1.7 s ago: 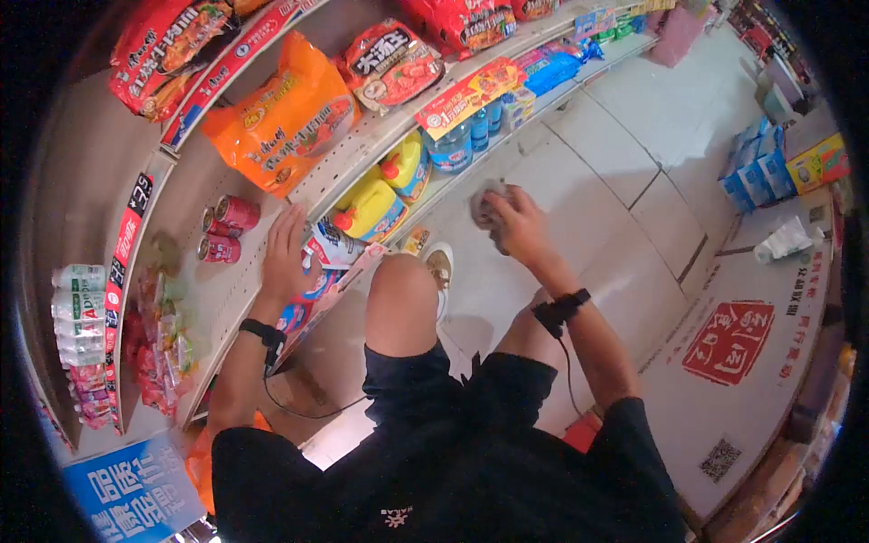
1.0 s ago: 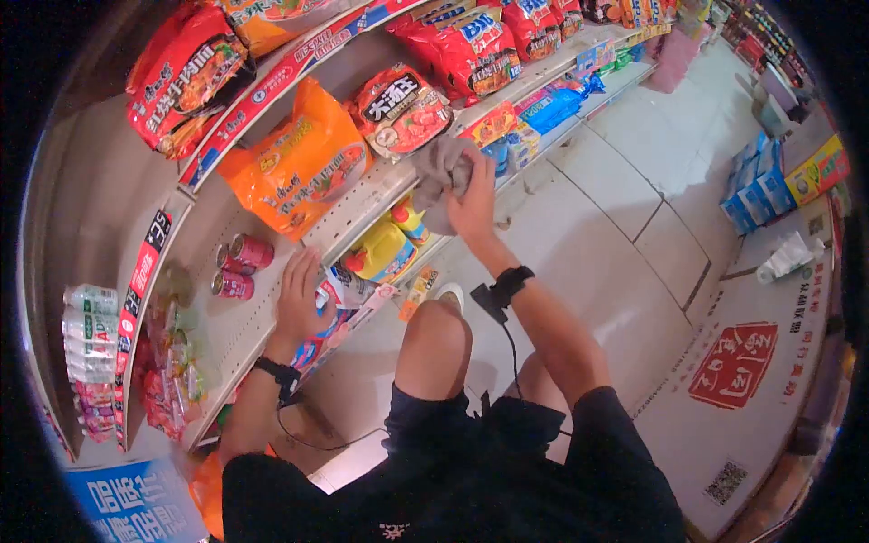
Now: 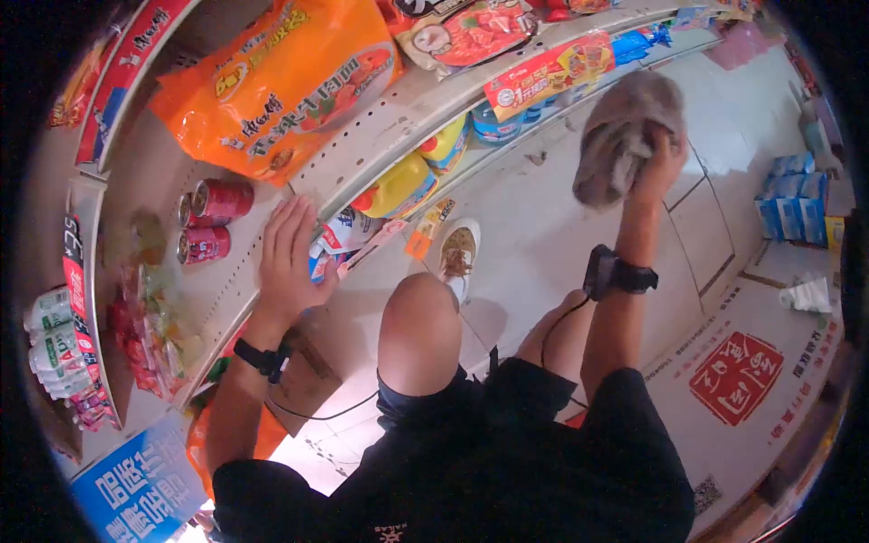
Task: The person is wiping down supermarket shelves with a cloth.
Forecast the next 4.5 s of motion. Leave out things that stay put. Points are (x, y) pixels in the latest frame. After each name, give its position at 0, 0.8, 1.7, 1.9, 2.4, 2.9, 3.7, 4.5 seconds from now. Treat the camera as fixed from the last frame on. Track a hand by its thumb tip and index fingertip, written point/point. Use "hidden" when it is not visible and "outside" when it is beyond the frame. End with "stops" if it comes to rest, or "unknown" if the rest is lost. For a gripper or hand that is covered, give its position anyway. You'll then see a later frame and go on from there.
gray cloth: (622, 136) (600, 97) (533, 194) (553, 245) (539, 259) (527, 250) (546, 250) (581, 272)
small orange label card with white back: (430, 227) (430, 227) (430, 227) (430, 227) (430, 227) (435, 219) (493, 229) (577, 193)
left hand: (326, 250)/(311, 203) (323, 250)/(311, 201) (322, 244)/(311, 204) (409, 295)/(417, 277) (423, 244)/(406, 227) (421, 246)/(403, 235) (458, 226)/(451, 224) (552, 193)/(569, 186)
right hand: (641, 109)/(649, 90) (619, 85)/(660, 81) (539, 183)/(557, 160) (557, 230)/(572, 212) (544, 258)/(546, 232) (527, 261)/(532, 232) (546, 256)/(552, 234) (580, 276)/(593, 255)

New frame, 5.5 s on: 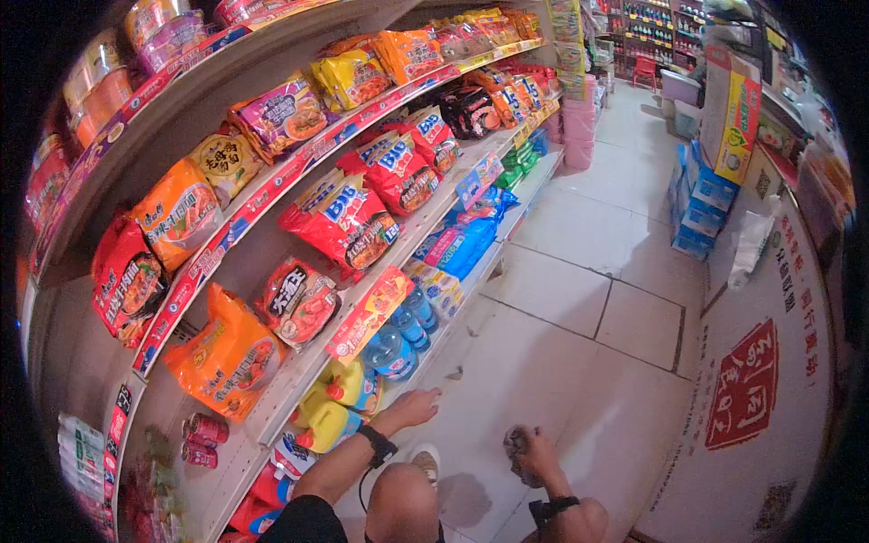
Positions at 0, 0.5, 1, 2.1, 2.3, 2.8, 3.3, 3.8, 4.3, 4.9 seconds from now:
gray cloth: (517, 449) (518, 450) (516, 451) (462, 415) (412, 375) (366, 323) (437, 343) (373, 339) (382, 293) (393, 293)
small orange label card with white back: (437, 392) (456, 376) (382, 364) (272, 388) (266, 402) stops
red and yellow promotional sign: (368, 314) (368, 314) (368, 314) (368, 314) (368, 314) (368, 314) (370, 313) (355, 304) (362, 313) (365, 333)
left hand: (436, 406)/(439, 390) (438, 396)/(437, 377) (362, 398)/(358, 365) (262, 409)/(262, 394) (296, 386)/(297, 368) (318, 376)/(323, 361) (324, 379)/(333, 356) (331, 383)/(319, 338) (327, 385)/(319, 339) (318, 396)/(322, 357)
right hand: (517, 449)/(519, 428) (514, 453)/(516, 427) (513, 446)/(511, 422) (462, 409)/(456, 382) (419, 373)/(413, 340) (384, 321)/(368, 292) (442, 321)/(441, 294) (393, 346)/(370, 333) (380, 309)/(378, 283) (392, 305)/(394, 278)

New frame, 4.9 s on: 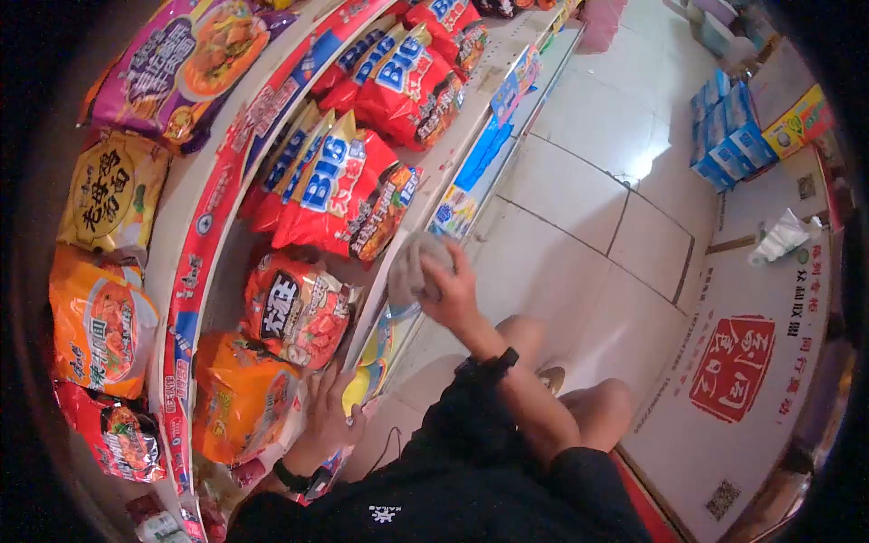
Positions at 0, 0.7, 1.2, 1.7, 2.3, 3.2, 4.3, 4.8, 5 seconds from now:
gray cloth: (415, 270) (442, 207) (473, 167) (457, 190) (455, 204) (337, 310) (252, 325) (252, 306) (269, 268)
left hand: (351, 403)/(344, 367) (381, 379)/(382, 353) (351, 363)/(345, 346) (379, 335)/(369, 315) (386, 324)/(378, 299) (370, 332)/(317, 328) (379, 336)/(334, 326) (376, 330)/(335, 327) (370, 330)/(327, 326)
right hand: (414, 280)/(416, 254) (456, 218)/(441, 188) (481, 173)/(475, 133) (466, 201)/(455, 167) (466, 208)/(449, 172) (364, 305)/(332, 295) (280, 337)/(269, 328) (278, 326)/(264, 316) (300, 292)/(283, 278)

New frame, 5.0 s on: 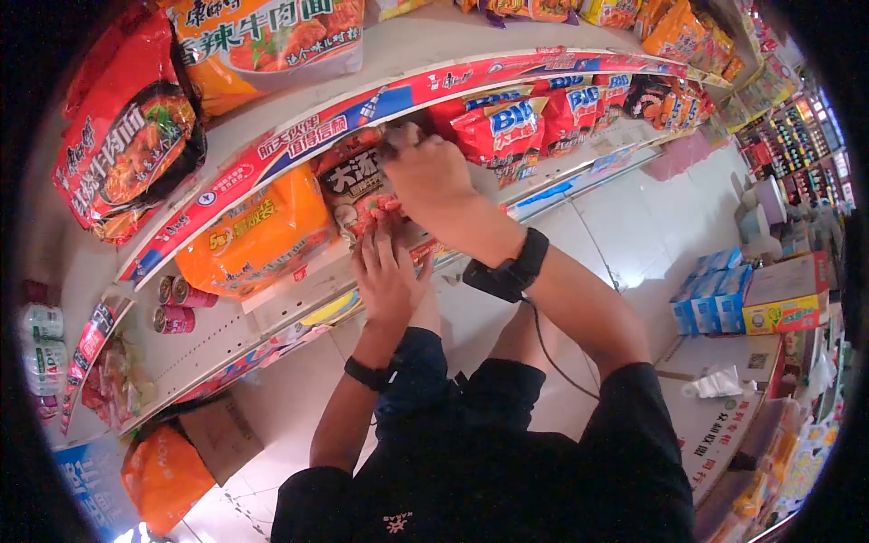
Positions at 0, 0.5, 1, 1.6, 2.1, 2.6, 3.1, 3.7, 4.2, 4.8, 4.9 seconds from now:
gray cloth: (401, 140) (482, 251) (498, 221) (542, 202) (593, 176) (588, 187) (617, 170) (638, 160) (601, 214) (596, 181) (606, 173)
blue and pink promotional sign: (612, 162) (612, 162) (612, 162) (612, 162) (612, 162) (612, 162) (612, 162) (612, 162) (609, 162) (610, 143) (613, 143)
left hand: (425, 250)/(394, 222) (427, 251)/(394, 211) (426, 251)/(396, 213) (427, 250)/(408, 212) (426, 248)/(409, 210) (480, 252)/(485, 222) (584, 189)/(599, 167) (588, 184)/(602, 159) (589, 172)/(598, 153) (599, 155)/(591, 156) (603, 155)/(597, 155)
right hand: (410, 177)/(403, 156) (502, 262)/(483, 225) (489, 232)/(490, 208) (537, 219)/(543, 193) (585, 195)/(595, 170) (588, 204)/(586, 184) (606, 184)/(625, 165) (633, 161)/(647, 152) (602, 216)/(614, 205) (582, 189)/(600, 169) (598, 180)/(614, 162)

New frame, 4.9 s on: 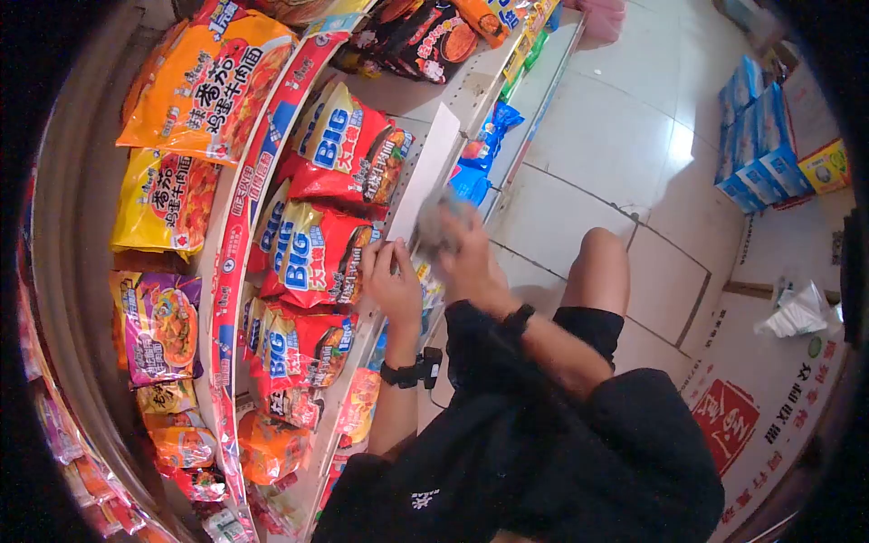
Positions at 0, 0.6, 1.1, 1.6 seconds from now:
gray cloth: (439, 227) (438, 227) (438, 243) (534, 135)
blue and pink promotional sign: (424, 174) (425, 174) (426, 181) (447, 190)
left hand: (397, 240)/(396, 241) (397, 238)/(395, 241) (395, 233)/(395, 239) (419, 257)/(420, 238)
right hand: (439, 240)/(434, 207) (444, 244)/(441, 221) (424, 252)/(429, 233) (536, 138)/(545, 121)

